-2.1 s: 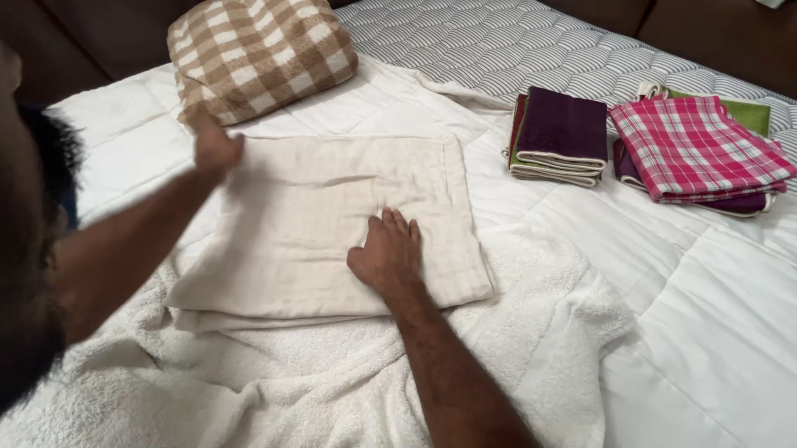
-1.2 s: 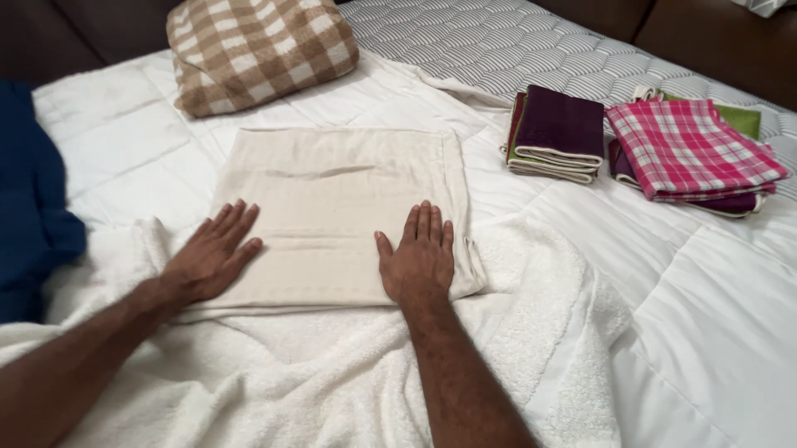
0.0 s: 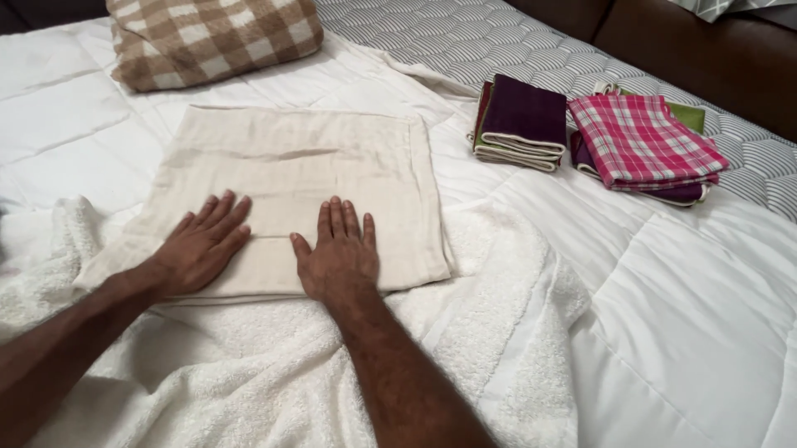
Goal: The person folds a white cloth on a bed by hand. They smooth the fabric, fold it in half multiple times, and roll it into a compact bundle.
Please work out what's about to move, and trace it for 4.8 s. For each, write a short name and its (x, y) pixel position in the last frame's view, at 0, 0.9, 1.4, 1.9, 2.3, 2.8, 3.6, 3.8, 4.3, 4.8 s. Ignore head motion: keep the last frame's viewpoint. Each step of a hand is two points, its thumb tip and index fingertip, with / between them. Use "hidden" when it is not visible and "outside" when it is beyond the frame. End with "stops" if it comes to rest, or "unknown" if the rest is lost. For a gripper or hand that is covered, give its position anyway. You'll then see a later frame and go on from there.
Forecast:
left hand: (245, 234)/(244, 197) (248, 258)/(249, 205) (229, 263)/(227, 204) (217, 224)/(207, 191) (219, 230)/(202, 188) (219, 235)/(196, 187) (208, 215)/(191, 185) (204, 208)/(188, 174) (231, 204)/(224, 179) (226, 202)/(196, 174)
right hand: (295, 235)/(327, 201) (291, 251)/(322, 206) (296, 236)/(337, 204) (345, 215)/(397, 194) (360, 214)/(411, 193) (364, 230)/(415, 196) (339, 206)/(380, 184) (310, 200)/(352, 179) (280, 215)/(312, 189) (287, 220)/(317, 187)

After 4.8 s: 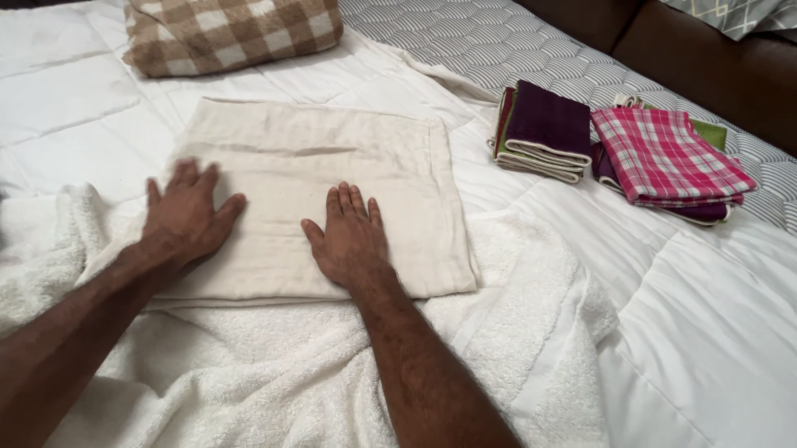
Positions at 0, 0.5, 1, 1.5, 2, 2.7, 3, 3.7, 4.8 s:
left hand: (242, 199)/(212, 168) (215, 189)/(180, 190) (278, 213)/(276, 175) (225, 188)/(203, 161) (213, 191)/(188, 163) (245, 184)/(236, 153) (258, 180)/(259, 150) (212, 175)/(199, 143) (240, 155)/(238, 133)
right hand: (305, 221)/(336, 189) (302, 219)/(332, 188) (298, 198)/(313, 174) (340, 187)/(374, 164) (368, 181)/(406, 162) (327, 181)/(362, 153) (345, 170)/(371, 145) (371, 167)/(404, 147) (363, 150)/(388, 142)

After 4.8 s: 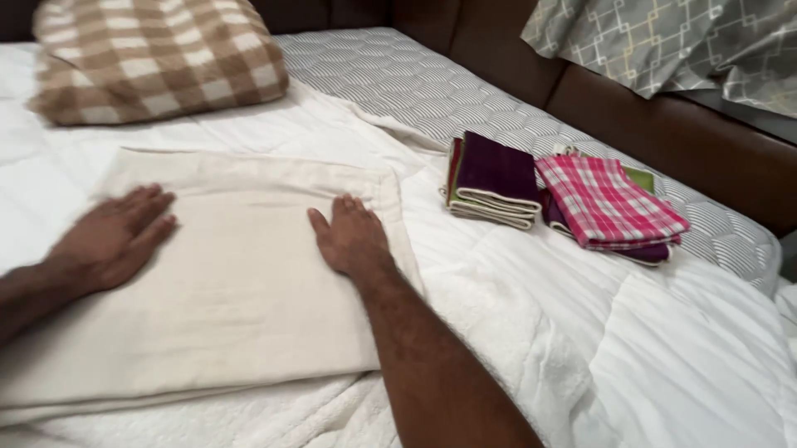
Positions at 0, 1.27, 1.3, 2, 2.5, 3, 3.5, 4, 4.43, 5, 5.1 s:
left hand: (168, 223)/(169, 197) (250, 183)/(254, 161) (251, 186)/(254, 163) (179, 188)/(169, 157) (175, 173)/(140, 143) (221, 177)/(227, 152) (193, 169)/(182, 140) (167, 172)/(131, 143) (167, 255)/(161, 220) (167, 258)/(164, 226) (168, 258)/(164, 227)
right hand: (312, 212)/(342, 200) (278, 196)/(293, 172) (278, 198)/(296, 174) (318, 196)/(352, 177) (322, 190)/(364, 170) (281, 177)/(309, 158) (316, 174)/(347, 157) (360, 171)/(388, 155) (396, 204)/(395, 199) (429, 196)/(431, 197) (409, 218)/(410, 212)

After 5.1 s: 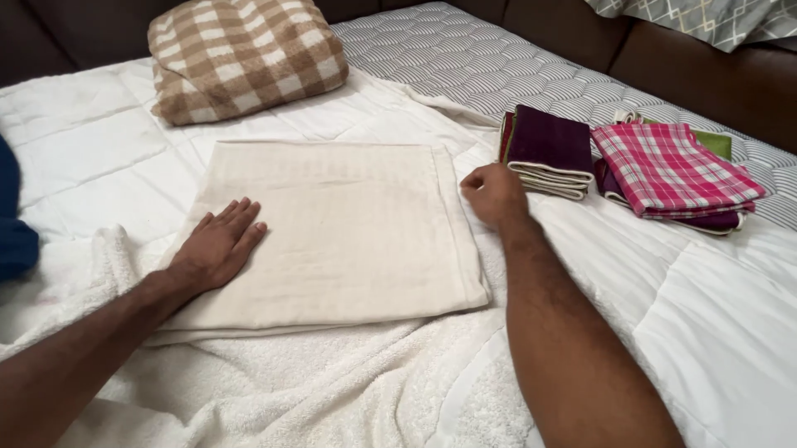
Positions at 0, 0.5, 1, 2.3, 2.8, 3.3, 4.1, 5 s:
cream white folded cloth: (326, 233) (326, 233) (326, 233) (305, 238) (320, 47) (307, 127) (309, 214) (319, 228)
left hand: (261, 229)/(254, 204) (261, 232)/(254, 207) (275, 226)/(268, 196) (210, 143)/(196, 136) unknown
right hand: (464, 191)/(464, 186) (470, 180)/(472, 184) (388, 179)/(407, 156) (430, 146)/(449, 139) (466, 24)/(478, 21) (443, 171)/(433, 157) (462, 308)/(472, 294) (378, 252)/(424, 224)

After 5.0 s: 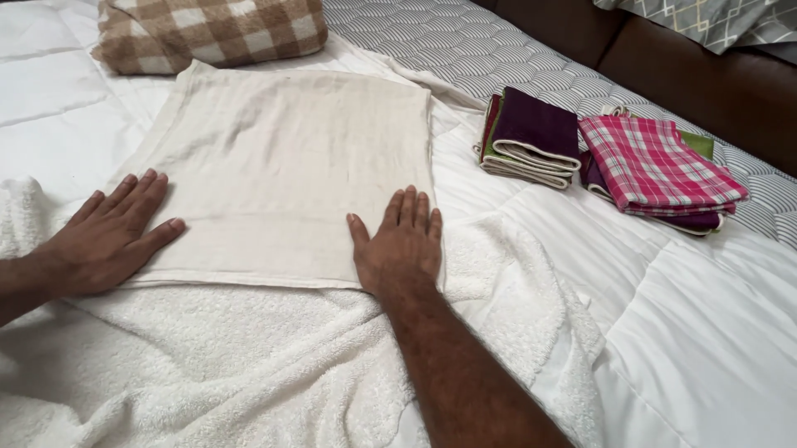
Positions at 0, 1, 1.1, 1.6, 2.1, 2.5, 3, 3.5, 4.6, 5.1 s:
left hand: (181, 231)/(166, 181) (245, 264)/(251, 209) (231, 261)/(232, 209) (181, 248)/(156, 200) (178, 246)/(147, 200) (223, 233)/(208, 186) (254, 240)/(248, 196) (200, 222)/(181, 187) (239, 221)/(236, 186) (183, 197)/(162, 167)
right hand: (352, 216)/(402, 190) (282, 251)/(322, 206) (286, 252)/(328, 207) (316, 245)/(369, 207) (352, 238)/(407, 210) (316, 228)/(365, 192) (308, 238)/(339, 201) (332, 229)/(374, 201) (303, 219)/(330, 185) (332, 209)/(368, 186)

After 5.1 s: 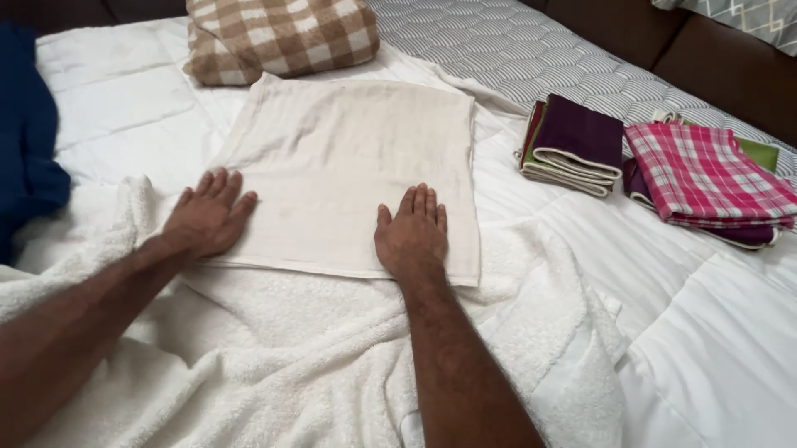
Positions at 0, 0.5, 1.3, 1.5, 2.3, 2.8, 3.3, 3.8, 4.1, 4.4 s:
left hand: (255, 196)/(239, 171) (253, 195)/(217, 174) (270, 200)/(266, 171) (260, 198)/(252, 169) (303, 207)/(303, 175) (275, 198)/(274, 172) (254, 183)/(240, 161) (319, 195)/(322, 164) (302, 177)/(300, 154) (299, 167)/(281, 146)
right hand: (381, 207)/(414, 187) (409, 205)/(447, 183) (366, 203)/(395, 178) (385, 202)/(418, 181) (363, 198)/(394, 171) (369, 194)/(402, 177) (396, 180)/(431, 168) (340, 187)/(363, 162) (373, 171)/(397, 154) (391, 169)/(422, 153)

